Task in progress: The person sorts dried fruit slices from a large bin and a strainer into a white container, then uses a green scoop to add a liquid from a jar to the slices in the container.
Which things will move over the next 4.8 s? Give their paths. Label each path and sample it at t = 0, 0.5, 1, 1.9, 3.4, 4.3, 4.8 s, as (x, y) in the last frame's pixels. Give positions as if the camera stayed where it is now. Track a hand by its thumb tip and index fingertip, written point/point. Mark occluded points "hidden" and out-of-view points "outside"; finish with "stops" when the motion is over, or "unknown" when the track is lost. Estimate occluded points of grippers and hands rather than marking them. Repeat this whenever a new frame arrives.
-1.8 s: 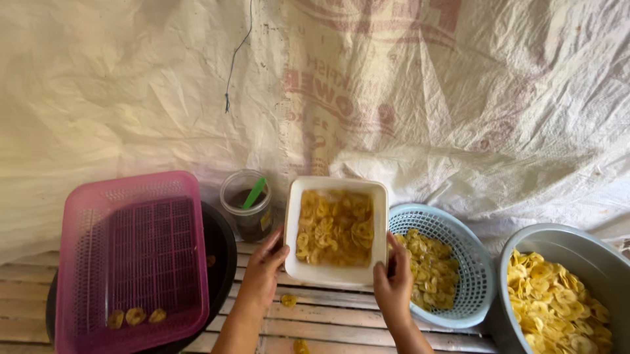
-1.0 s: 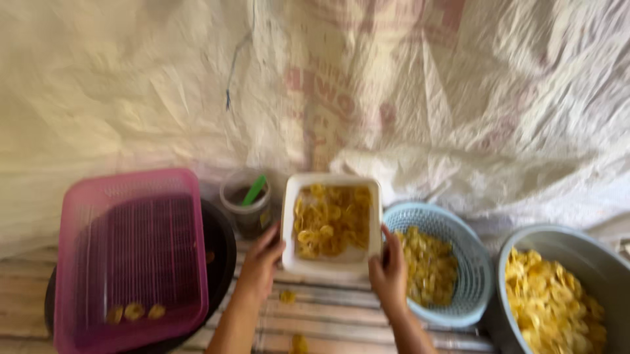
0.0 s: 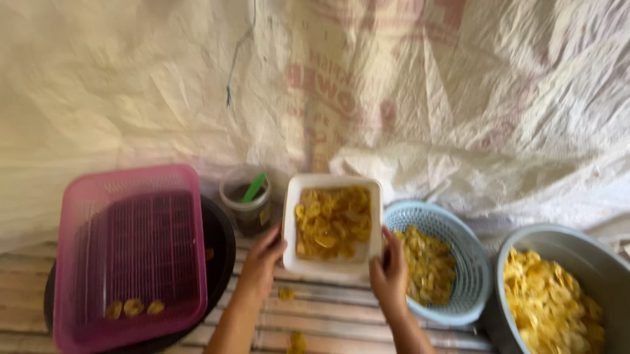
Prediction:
left hand: (285, 234)/(284, 216) (284, 238)/(283, 222) (283, 236)/(282, 217) (285, 251)/(284, 232) (286, 255)/(285, 237) (285, 238)/(284, 218) (284, 236)/(284, 216)

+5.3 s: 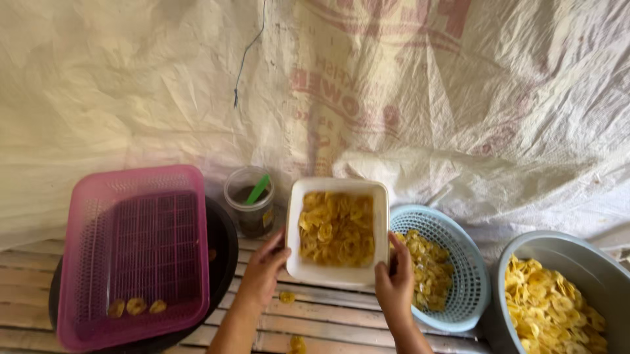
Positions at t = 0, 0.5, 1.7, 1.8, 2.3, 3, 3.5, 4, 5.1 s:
left hand: (287, 245)/(286, 225) (290, 244)/(287, 224) (285, 259)/(285, 238) (285, 244)/(284, 224) (288, 240)/(286, 221) (291, 254)/(289, 232) (288, 252)/(288, 231) (291, 253)/(291, 232) (288, 246)/(287, 224)

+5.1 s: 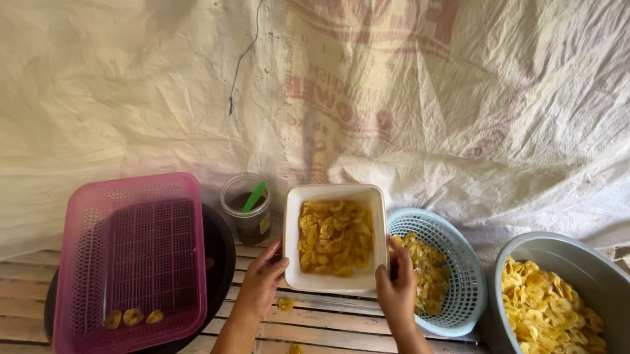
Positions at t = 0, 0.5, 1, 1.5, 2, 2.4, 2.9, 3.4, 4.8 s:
white square plastic container: (335, 238) (333, 242) (332, 246) (334, 244) (335, 244) (338, 241) (334, 243) (337, 241) (335, 254)
left hand: (285, 255)/(284, 233) (283, 259)/(283, 236) (285, 265)/(285, 243) (287, 268)/(286, 245) (286, 268)/(286, 246) (288, 260)/(288, 238) (284, 259)/(282, 237) (286, 255)/(285, 233) (288, 277)/(289, 255)
right hand: (380, 260)/(386, 231) (379, 262)/(383, 233) (379, 266)/(384, 238) (382, 266)/(386, 239) (381, 271)/(386, 242) (386, 281)/(392, 250) (380, 277)/(386, 247) (383, 265)/(387, 237) (381, 282)/(384, 253)

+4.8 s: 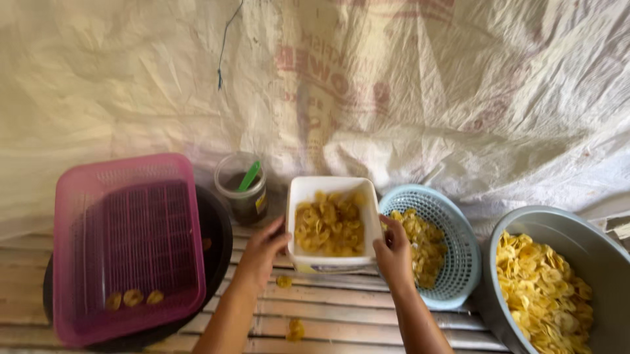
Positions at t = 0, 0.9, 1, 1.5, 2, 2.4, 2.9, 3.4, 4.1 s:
white square plastic container: (333, 223) (335, 213) (331, 214) (330, 211) (331, 206) (332, 207) (331, 209) (332, 209) (329, 214)
left hand: (286, 246)/(287, 225) (284, 228)/(283, 206) (287, 241)/(288, 220) (287, 233)/(286, 213) (287, 225)/(287, 204) (286, 228)/(283, 203) (285, 231)/(284, 207) (285, 233)/(284, 211) (286, 240)/(283, 221)
right hand: (378, 248)/(381, 221) (381, 238)/(386, 208) (380, 247)/(382, 219) (379, 248)/(382, 220) (380, 241)/(385, 214) (380, 229)/(386, 201) (377, 229)/(382, 202) (379, 229)/(384, 202) (375, 241)/(378, 214)

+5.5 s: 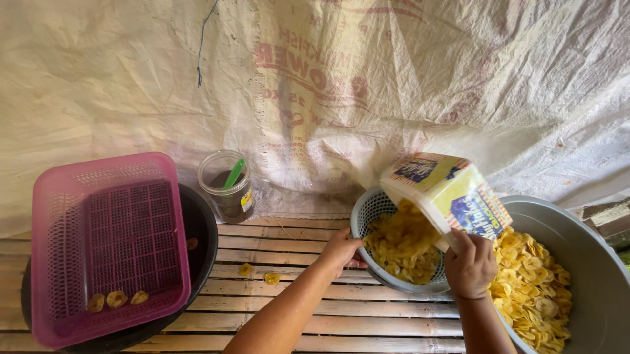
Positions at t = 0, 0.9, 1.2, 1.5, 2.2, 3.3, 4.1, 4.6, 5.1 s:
white square plastic container: (445, 200) (454, 205) (455, 206) (452, 214) (318, 206) (302, 218) stops
handful of yellow dried fruit slices: hidden hidden hidden hidden hidden hidden (521, 278) (507, 216) (300, 221)
left hand: (363, 242)/(367, 234) (358, 242)/(359, 228) (357, 240)/(362, 235) (359, 246)/(364, 238) (276, 216)/(272, 203) (265, 222)/(264, 213) (266, 222)/(260, 209) stops
right hand: (462, 237)/(458, 230) (476, 241)/(470, 237) (475, 252)/(473, 253) (475, 253)/(473, 249) (400, 217)/(404, 203) (477, 286)/(497, 263) (519, 270)/(524, 268) (505, 205)/(503, 197) (296, 210)/(305, 190)

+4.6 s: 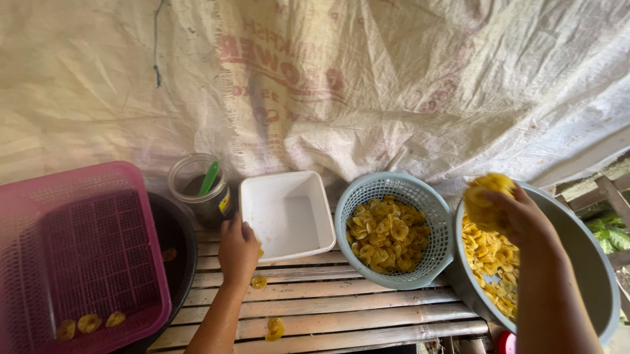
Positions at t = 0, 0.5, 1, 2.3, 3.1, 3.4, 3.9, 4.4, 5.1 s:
green plastic scoop: (210, 178) (210, 178) (210, 178) (210, 178) (210, 178) (210, 178) (210, 178) (217, 194) (222, 197)
handful of yellow dried fruit slices: (488, 201) (283, 221) (282, 225) (282, 225) (282, 225) hidden hidden hidden hidden
handful of yellow dried fruit slices: hidden hidden hidden (494, 250) (404, 181) (290, 215) hidden hidden hidden
left hand: (247, 224)/(240, 212) (245, 223)/(238, 211) (245, 224)/(238, 212) (246, 224)/(239, 212) (246, 225)/(239, 212) (246, 222)/(239, 217) (172, 165)/(158, 160) (187, 177)/(186, 176) (191, 182)/(188, 172)
right hand: (485, 190)/(484, 182) (277, 210)/(286, 189) (451, 176)/(447, 170) (488, 244)/(501, 233) (406, 176)/(403, 162) (292, 207)/(289, 187) (248, 179)/(242, 171) (229, 183)/(229, 178) (232, 188)/(236, 188)

